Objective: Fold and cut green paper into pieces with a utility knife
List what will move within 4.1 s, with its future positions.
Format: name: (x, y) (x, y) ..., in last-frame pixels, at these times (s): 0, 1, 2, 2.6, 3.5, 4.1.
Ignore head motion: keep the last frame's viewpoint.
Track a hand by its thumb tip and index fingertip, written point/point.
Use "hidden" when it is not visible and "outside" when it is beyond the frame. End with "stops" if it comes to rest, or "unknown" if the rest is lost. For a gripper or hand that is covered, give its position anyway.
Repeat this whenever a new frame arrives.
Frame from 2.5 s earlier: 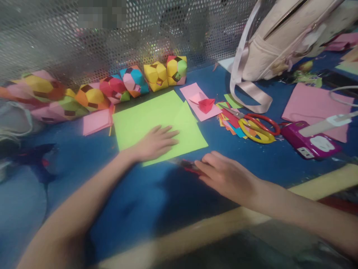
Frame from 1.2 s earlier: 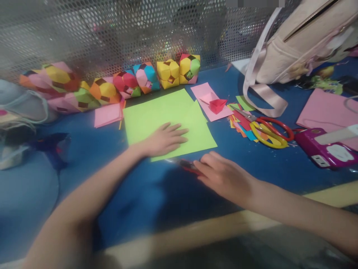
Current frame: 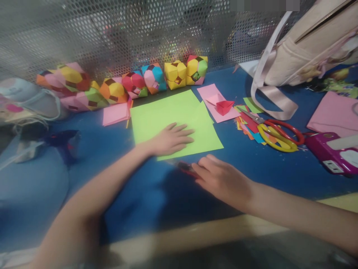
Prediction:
red utility knife: (187, 170) (177, 173) (240, 137) (249, 141) stops
pink and red origami pieces: (222, 106) (222, 106) (222, 106) (212, 95) (185, 99) (148, 104)
small green paper pieces: (204, 129) (204, 129) (204, 129) (204, 129) (204, 129) (193, 137)
left hand: (185, 147)/(191, 142) (185, 148)/(191, 142) (179, 150)/(184, 139) (178, 149)/(183, 140) (179, 150)/(183, 140) (169, 142)/(179, 137)
right hand: (196, 175)/(195, 175) (191, 176)/(188, 176) (248, 143)/(243, 137) (209, 107)/(208, 98) unknown

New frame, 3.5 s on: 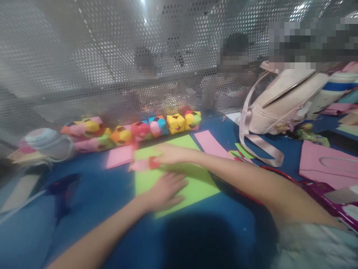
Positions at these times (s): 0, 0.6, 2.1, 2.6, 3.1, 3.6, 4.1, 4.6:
pink and red origami pieces: (188, 152) (159, 164) (159, 164) (159, 164) (159, 164) (159, 164) (159, 164) hidden
small green paper pieces: (199, 182) (197, 189) (214, 159) (217, 145) (228, 131) (219, 143) (214, 144) (216, 144)
left hand: (183, 199)/(187, 186) (173, 188)/(183, 183) (161, 163)/(158, 153) (172, 171)/(171, 167) (194, 144)/(191, 138) unknown

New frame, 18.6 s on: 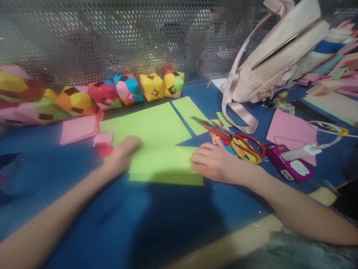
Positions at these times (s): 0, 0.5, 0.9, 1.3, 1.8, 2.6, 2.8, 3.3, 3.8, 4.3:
left hand: (135, 148)/(140, 150) (163, 200)/(167, 188) (183, 214)/(179, 185) (186, 210)/(180, 185) (189, 205)/(183, 182) (184, 203)/(183, 185) (186, 204)/(182, 183) (186, 206)/(183, 184) (186, 204)/(182, 184) (185, 204)/(181, 184)
right hand: (193, 165)/(199, 171) (188, 171)/(197, 176) (194, 161)/(197, 169) (196, 170)/(201, 179) (194, 162)/(202, 171) (198, 168)/(204, 176) (199, 169)/(205, 178) (199, 171)/(204, 179) (198, 172)/(203, 179) (202, 170)/(206, 178)

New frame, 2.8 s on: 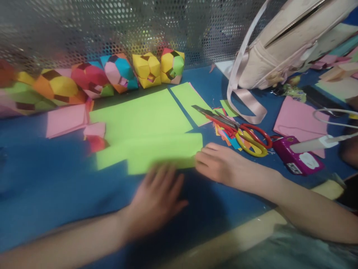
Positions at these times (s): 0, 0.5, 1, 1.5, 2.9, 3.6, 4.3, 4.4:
left hand: (186, 200)/(182, 178) (186, 202)/(183, 178) (186, 200)/(181, 179) (185, 200)/(180, 179) (181, 184)/(179, 171) (180, 184)/(178, 172) (185, 187)/(179, 172) (186, 188)/(179, 172)
right hand: (200, 163)/(206, 173) (200, 165)/(205, 173) (199, 166)/(204, 174) (203, 164)/(207, 173) (216, 159)/(212, 169) (215, 162)/(213, 171) (213, 164)/(209, 170) (214, 163)/(207, 169)

